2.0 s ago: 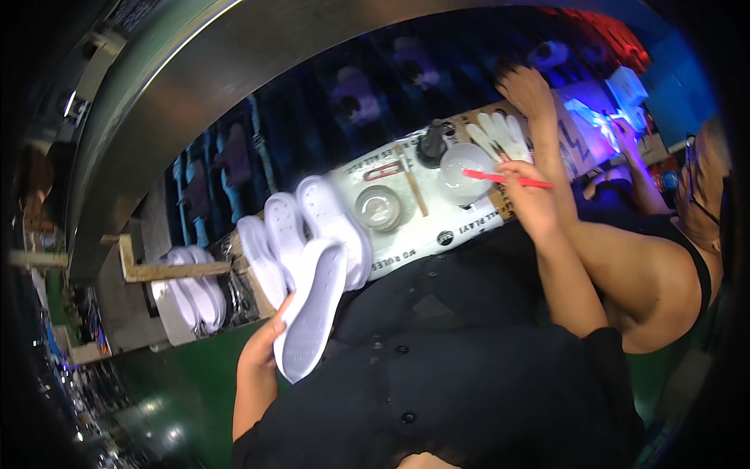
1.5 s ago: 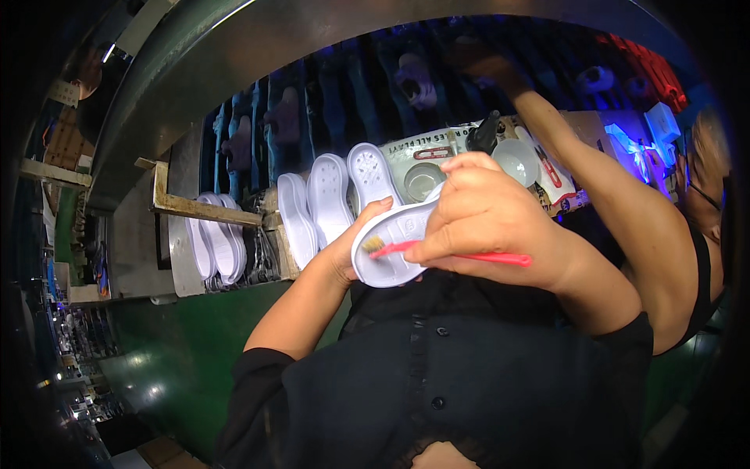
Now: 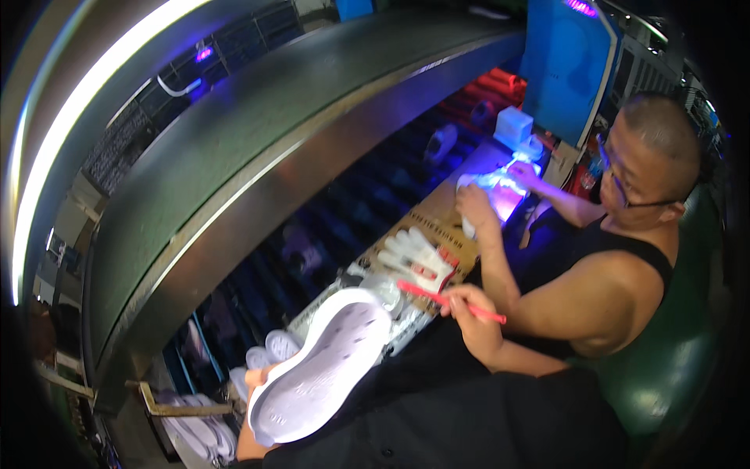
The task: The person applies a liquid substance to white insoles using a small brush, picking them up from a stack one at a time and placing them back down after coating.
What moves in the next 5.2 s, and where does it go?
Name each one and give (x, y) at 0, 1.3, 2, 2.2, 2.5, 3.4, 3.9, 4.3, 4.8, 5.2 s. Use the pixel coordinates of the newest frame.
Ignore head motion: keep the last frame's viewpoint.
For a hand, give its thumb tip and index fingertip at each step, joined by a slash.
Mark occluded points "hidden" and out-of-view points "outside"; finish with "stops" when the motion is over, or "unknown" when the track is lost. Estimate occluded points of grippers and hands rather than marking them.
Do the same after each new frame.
red toothbrush: (451, 303) (413, 298) (410, 285) (420, 289) (408, 304) (342, 344) (345, 383) (372, 333) (492, 304) (468, 312)
white shoe sole: (240, 380) (240, 380) (246, 390) (256, 401) (250, 420) (278, 405) (262, 393) (242, 386) (455, 26) hidden
left hand: (250, 300)/(300, 278) (256, 406)/(258, 408) (249, 412)/(251, 409) (249, 435)/(250, 428) (289, 446)/(299, 423) (275, 383)/(318, 377) (256, 386)/(288, 363) (223, 381)/(259, 357) (416, 28)/(424, 50) (321, 232)/(333, 224)
right hand: (451, 302)/(444, 299) (409, 295)/(406, 295) (407, 285)/(402, 285) (419, 283)/(412, 284) (412, 300)/(404, 299) (339, 356)/(330, 355) (346, 386)/(340, 383) (372, 337)/(362, 330) (492, 302)/(484, 300) (465, 312)/(458, 311)

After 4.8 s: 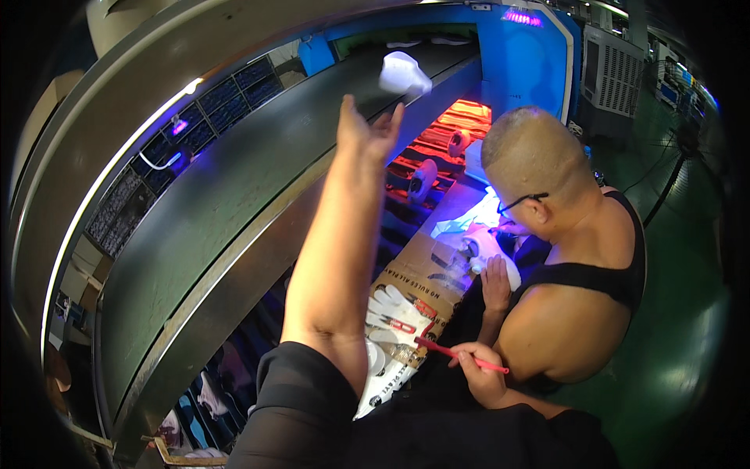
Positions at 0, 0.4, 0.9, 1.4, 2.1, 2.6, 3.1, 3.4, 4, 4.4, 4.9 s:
red toothbrush: (462, 355) (442, 363) (406, 361) (375, 342) (350, 376) (297, 431) (338, 398) (334, 433) (410, 357) (453, 356) (423, 363)
white shoe sole: (287, 417) (287, 417) (287, 417) (290, 420) (274, 458) (296, 452) (278, 446) (265, 440) (280, 435) (386, 60) hidden
left hand: (353, 98)/(372, 114) (293, 307)/(307, 296) (295, 432)/(286, 428) (293, 433)/(284, 427) (272, 452)/(302, 441) (293, 427)/(330, 429) (275, 442)/(313, 431) (268, 440)/(289, 414) (241, 400)/(268, 381) (344, 93)/(369, 104) (270, 424)/(254, 418)
right hand: (461, 353)/(454, 351) (438, 364)/(433, 362) (407, 356)/(401, 357) (370, 342)/(370, 340) (349, 379)/(344, 376) (297, 440)/(289, 439) (339, 403)/(332, 402) (335, 435)/(329, 432) (411, 360)/(404, 355) (453, 356)/(447, 353) (420, 362)/(415, 362)

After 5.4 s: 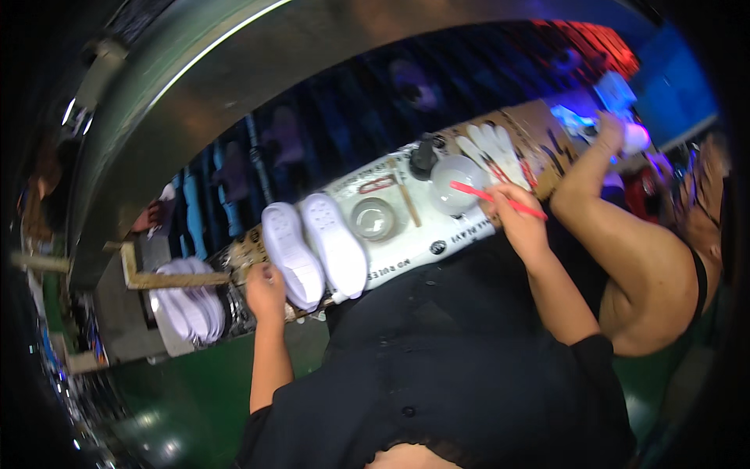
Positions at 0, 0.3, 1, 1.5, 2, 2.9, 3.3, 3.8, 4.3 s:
red toothbrush: (498, 200) (472, 186) (503, 195) (404, 279) (388, 254) (408, 288) (545, 244) (547, 245) (503, 210)
white shoe sole: (292, 253) (302, 248) (293, 294) (290, 323) (325, 304) (294, 256) (556, 200) hidden hidden
left hand: (275, 269)/(270, 269) (287, 266)/(274, 259) (276, 299)/(278, 288) (270, 289)/(320, 287) (308, 254)/(361, 267) (257, 250)/(288, 224) (398, 57)/(460, 69) (534, 16)/(549, 42) (325, 248)/(300, 230)
right hand: (496, 196)/(489, 195) (467, 183)/(465, 181) (503, 190)/(494, 186) (402, 287)/(393, 281) (385, 267)/(366, 264) (407, 294)/(401, 284) (539, 238)/(537, 231) (547, 244)/(544, 238) (506, 205)/(498, 202)

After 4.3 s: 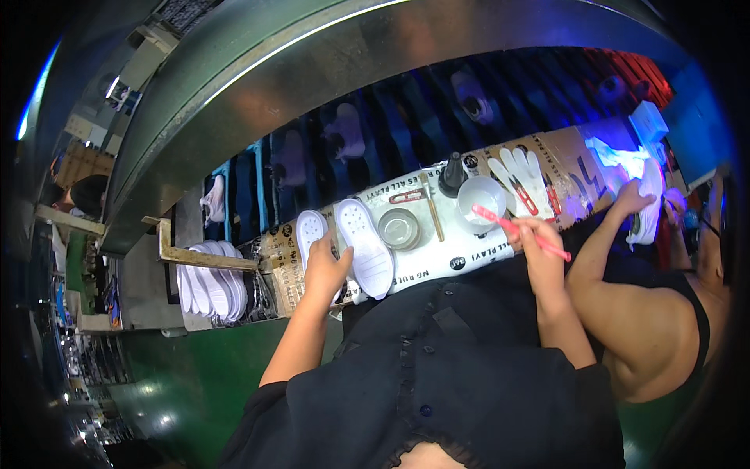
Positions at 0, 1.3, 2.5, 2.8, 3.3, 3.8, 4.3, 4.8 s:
red toothbrush: (520, 232) (410, 267) (409, 293) (415, 293) (576, 266) (556, 262) (504, 212) (521, 215)
white shoe sole: (364, 246) (339, 284) (339, 263) (316, 247) (578, 71) hidden hidden hidden
white shoe sole: (313, 240) (313, 240) (313, 240) (313, 240) (313, 240) (313, 240) (313, 240) (321, 287)
left hand: (350, 251)/(329, 231) (308, 260)/(360, 264) (321, 257)/(352, 242) (286, 241)/(335, 226) outside/(585, 18) (437, 112)/(442, 111) (308, 274)/(301, 269) (307, 297)/(308, 289)
right hand: (524, 228)/(516, 224) (410, 279)/(400, 269) (409, 301)/(405, 294) (417, 297)/(414, 288) (578, 265)/(571, 258) (556, 259)/(549, 255) (503, 211)/(501, 209) (521, 210)/(518, 207)

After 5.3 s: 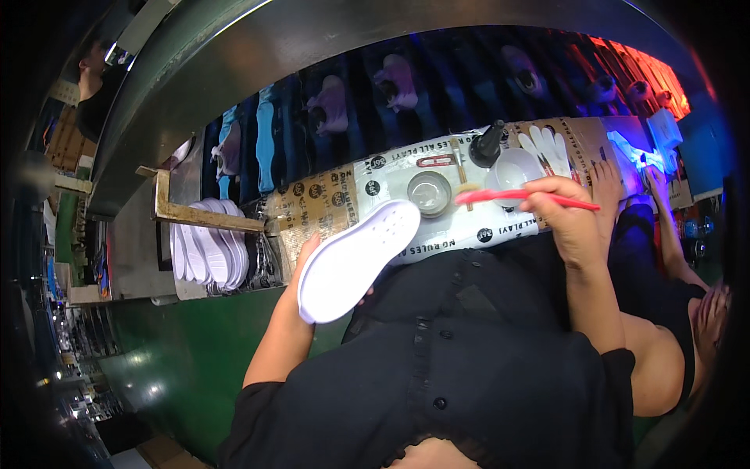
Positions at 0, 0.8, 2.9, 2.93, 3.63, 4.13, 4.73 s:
red toothbrush: (527, 196) (478, 210) (541, 181) stops
wooden-handled brush: (461, 169) (461, 169) (461, 169) (461, 169) (461, 169) (462, 177) (470, 182)
white shoe sole: (357, 260) (403, 244) hidden hidden hidden hidden hidden
stack of white shoe soles: (225, 244) (225, 244) (225, 244) (225, 244) (232, 248) (294, 268) (316, 227)
left hand: (320, 233)/(369, 244) (383, 204)/(411, 222) (287, 274)/(288, 268) (278, 277)/(276, 270) (238, 281)/(237, 272) (297, 315)/(288, 293) (324, 272)/(315, 256)
right hand: (528, 201)/(521, 188) (500, 210)/(495, 200) (541, 175)/(539, 175) (542, 174)/(541, 175) (513, 241)/(510, 245) (472, 219)/(474, 196) (477, 208)/(474, 197)

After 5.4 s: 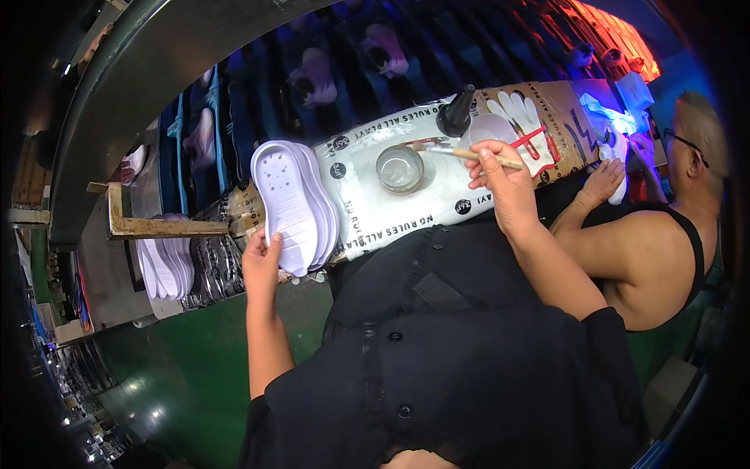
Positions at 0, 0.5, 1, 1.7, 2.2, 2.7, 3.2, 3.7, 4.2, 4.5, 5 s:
wooden-handled brush: (471, 155) (433, 167) (448, 160) (431, 210) (444, 212) (430, 215) (443, 216) (440, 217) (469, 182) (468, 177) (441, 169)
white shoe sole: (287, 208) (326, 282) (256, 223) (268, 171) (268, 179) (274, 243) (286, 245) (267, 218) (354, 179) stops
white shoe sole: hidden (289, 186) (289, 186) (289, 186) (289, 186) (289, 186) (289, 186) (289, 186) (289, 186) (289, 186) (281, 213)
left hand: (277, 236)/(274, 227) (308, 308)/(307, 303) (286, 248)/(282, 227) (334, 213)/(312, 192) (338, 220)/(315, 189) (350, 220)/(320, 185) (341, 218)/(320, 187) (351, 214)/(317, 174) (347, 221)/(334, 197) (292, 220)/(272, 199) (266, 239)/(270, 231)
right hand: (481, 153)/(472, 148) (424, 167)/(422, 164) (439, 154)/(429, 154) (421, 217)/(418, 211) (429, 215)/(426, 209) (418, 216)/(419, 214) (426, 214)/(427, 213) (424, 212)/(427, 213) (470, 177)/(457, 171) (470, 172)/(453, 170) (426, 171)/(424, 167)

